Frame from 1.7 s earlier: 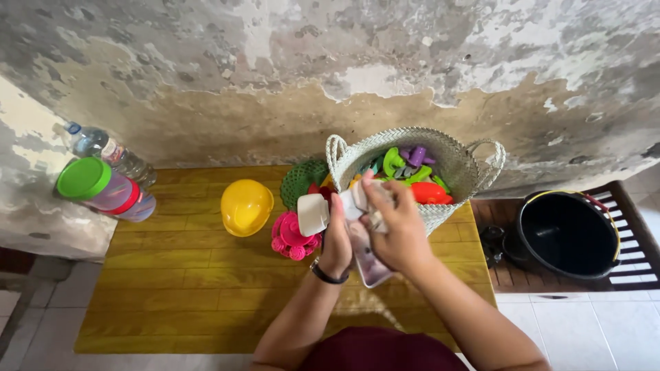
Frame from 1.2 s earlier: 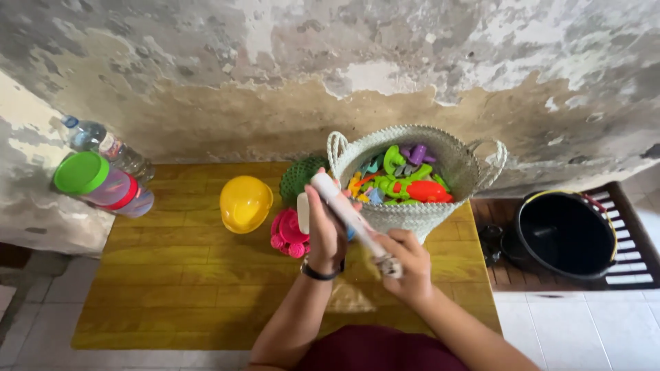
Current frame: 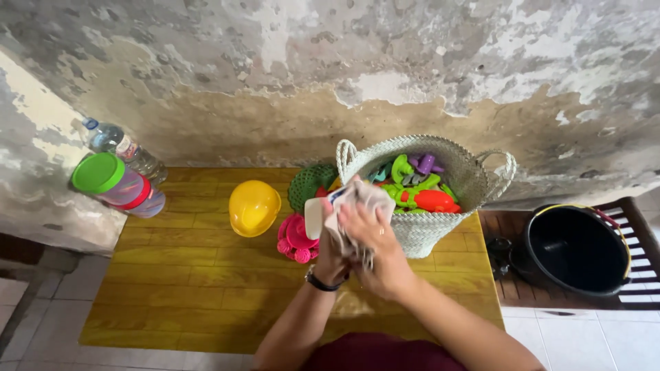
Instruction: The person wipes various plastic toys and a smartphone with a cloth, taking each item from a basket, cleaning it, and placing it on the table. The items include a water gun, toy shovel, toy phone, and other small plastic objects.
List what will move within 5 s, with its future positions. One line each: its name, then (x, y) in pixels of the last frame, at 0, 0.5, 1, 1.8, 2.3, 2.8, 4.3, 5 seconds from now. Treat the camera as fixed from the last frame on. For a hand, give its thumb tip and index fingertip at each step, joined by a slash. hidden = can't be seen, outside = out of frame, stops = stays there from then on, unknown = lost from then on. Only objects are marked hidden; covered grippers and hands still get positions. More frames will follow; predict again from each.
beige cleaning cloth: (361, 211) (416, 219) (399, 224) (388, 238) (441, 201) (383, 213) (389, 208) (409, 246)
toy smartphone with pink back: (345, 222) (352, 228) (350, 228) (368, 231) (307, 215) (293, 176) stops
small blue and pink toy figure: (382, 200) (382, 200) (382, 200) (382, 200) (382, 200) (376, 197) hidden (391, 228)
left hand: (327, 196)/(362, 183) (314, 191)/(350, 186) (298, 221)/(330, 177) (372, 258)/(363, 212) (325, 256)/(340, 227) (366, 251)/(373, 241) (378, 212)/(387, 199) (407, 242)/(394, 193)
right hand: (354, 247)/(343, 211) (436, 217)/(425, 218) (402, 230)/(387, 225) (394, 234)/(394, 244) (458, 187)/(457, 187) (369, 210)/(393, 207) (378, 263)/(367, 223) (419, 218)/(387, 228)

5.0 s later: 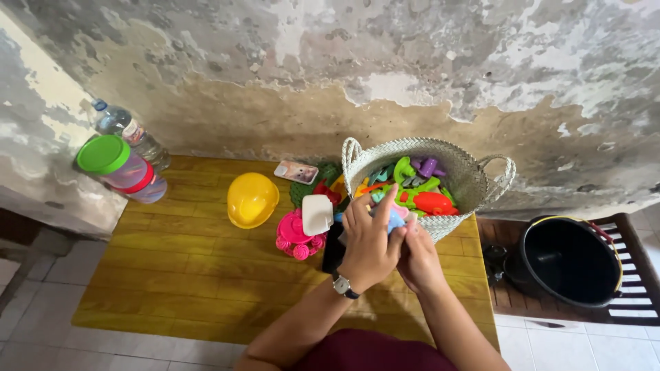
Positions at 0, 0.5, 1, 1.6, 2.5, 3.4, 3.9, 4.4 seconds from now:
beige cleaning cloth: (407, 239) (375, 262) (374, 206) (372, 210) (377, 248) (451, 205) (449, 237) (448, 169)
small blue and pink toy figure: (393, 216) (363, 227) (357, 206) (353, 202) hidden (284, 200) stops
green and orange water gun: (421, 200) (421, 200) (421, 200) (421, 200) (421, 200) (406, 195) (423, 195) (407, 210)
left hand: (406, 233)/(396, 186) (354, 219)/(370, 205) (341, 208)/(358, 182) (328, 208)/(358, 181) (317, 217)/(315, 210) (343, 221)/(354, 213) (380, 198)/(391, 187) (388, 228)/(385, 210)
right hand: (419, 212)/(387, 221) (377, 217)/(379, 226) (378, 253)/(359, 226) (378, 257)/(350, 233) (393, 218)/(386, 242) (418, 193)/(420, 197) (432, 198)/(416, 204) (445, 195)/(445, 175)

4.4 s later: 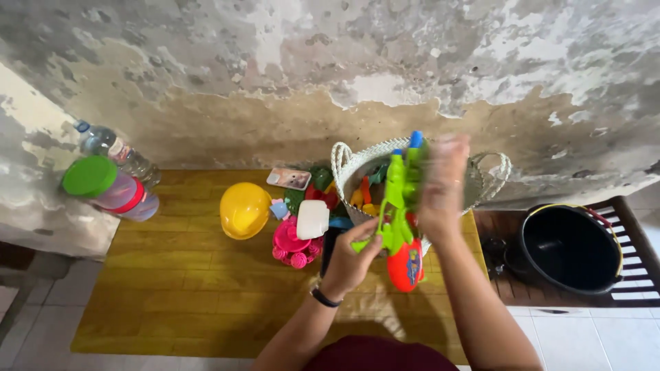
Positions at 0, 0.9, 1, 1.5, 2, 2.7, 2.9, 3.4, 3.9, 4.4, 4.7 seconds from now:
beige cleaning cloth: (441, 170) (380, 253) (399, 247) (384, 229) (367, 155) (359, 257) (408, 178) (371, 218) (390, 229) (360, 233) (371, 227)
green and orange water gun: (402, 214) (348, 167) (344, 173) (352, 194) (367, 237) (325, 198) (346, 207) (330, 203) (336, 201) (323, 196) (300, 208)
left hand: (384, 236)/(380, 216) (332, 213)/(324, 194) (328, 214)/(320, 194) (358, 216)/(356, 192) (350, 225)/(356, 202) (314, 207)/(316, 189) (342, 205)/(335, 189) (311, 210)/(319, 195) (319, 194)/(313, 182) (352, 235)/(324, 210) (303, 228)/(285, 221)
right hand: (440, 196)/(439, 176) (379, 273)/(371, 250) (397, 256)/(391, 237) (360, 241)/(373, 215) (363, 191)/(345, 165) (387, 273)/(374, 274) (419, 203)/(396, 191) (373, 253)/(362, 225) (401, 225)/(374, 213) (352, 255)/(353, 215) (376, 255)/(369, 222)

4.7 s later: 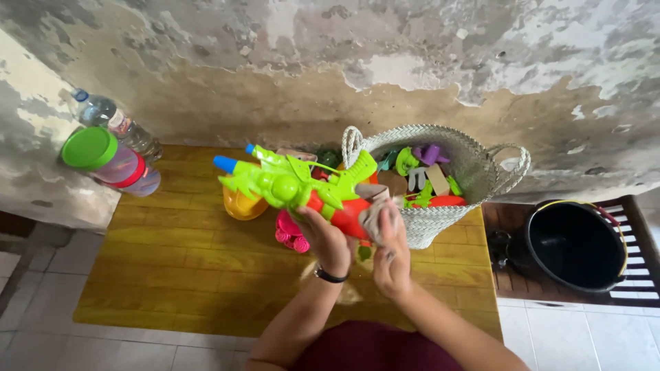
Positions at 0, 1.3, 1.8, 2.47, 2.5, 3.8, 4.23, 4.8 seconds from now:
beige cleaning cloth: (378, 216) (428, 172) (412, 171) (452, 195) (451, 185) (445, 199) (411, 212) (371, 248)
green and orange water gun: (304, 192) (279, 221) (254, 236) stops
round tan toy plate: (392, 183) (392, 183) (388, 174) (380, 182) (381, 184) (382, 205) (363, 211) (323, 205)
left hand: (307, 213)/(289, 205) (320, 204)/(306, 191) (357, 211)/(360, 201) (366, 179)/(357, 160) (367, 178)/(362, 160) (342, 189)/(342, 172) (329, 196)/(357, 184) (298, 188)/(319, 171)
right hand: (382, 245)/(377, 211) (412, 174)/(425, 176) (397, 175)/(405, 180) (449, 179)/(457, 166) (451, 179)/(460, 164) (409, 205)/(420, 180) (402, 221)/(402, 198) (371, 250)/(366, 241)

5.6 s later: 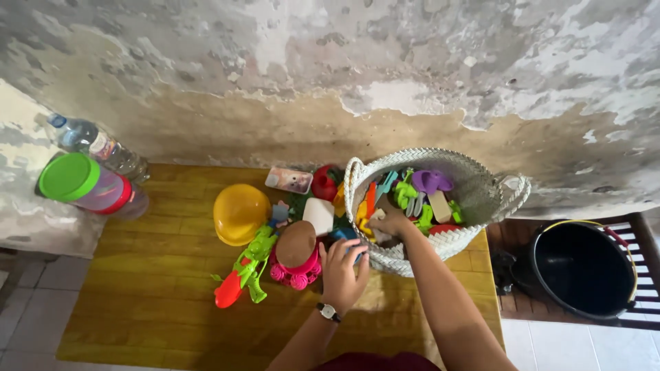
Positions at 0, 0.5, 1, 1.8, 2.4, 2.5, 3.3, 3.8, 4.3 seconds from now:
beige cleaning cloth: (379, 225) (406, 230) (390, 281) (382, 300) (428, 275) (441, 271) (468, 239) (382, 260) (383, 273)
yellow spiral toy piece: (366, 225) (381, 224) (379, 235) (346, 242) (393, 270) (400, 263) (368, 259) (376, 244) (358, 247)
left hand: (366, 255)/(367, 250) (388, 230)/(376, 200) (386, 274)/(391, 237) (334, 251)/(321, 249) (361, 300)/(369, 248) (353, 300)/(352, 236) (337, 257)/(344, 224) (367, 267)/(369, 234) (326, 252)/(337, 223)
right hand: (364, 225)/(379, 219) (386, 246)/(393, 228) (378, 313)/(366, 265) (380, 296)/(375, 278) (407, 270)/(404, 264) (432, 261)/(424, 243) (478, 253)/(479, 243) (371, 274)/(371, 253) (366, 312)/(369, 297)

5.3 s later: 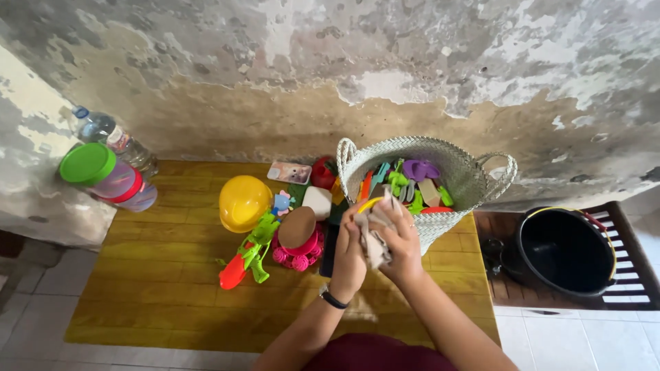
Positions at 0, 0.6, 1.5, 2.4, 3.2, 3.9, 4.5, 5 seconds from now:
beige cleaning cloth: (377, 229) (422, 170) (408, 187) (428, 192) (426, 215) (430, 220) (441, 217) (450, 210)
yellow spiral toy piece: (368, 209) (310, 211) (282, 185) stops
lime green spiral toy piece: (398, 180) (398, 180) (387, 170) (404, 166) (411, 178) (414, 192) (407, 213) (403, 215)
left hand: (348, 223)/(361, 201) (298, 215)/(291, 209) (356, 188)/(355, 172) (409, 170)/(407, 149) (395, 184)/(405, 162) (400, 198)/(411, 182) (379, 195)/(395, 185) (385, 199)/(379, 188)
right hand: (357, 244)/(362, 226) (416, 173)/(421, 173) (390, 197)/(397, 196) (418, 189)/(424, 187) (408, 212)/(405, 202) (442, 243)/(425, 210) (418, 216)/(408, 205) (438, 201)/(440, 196)

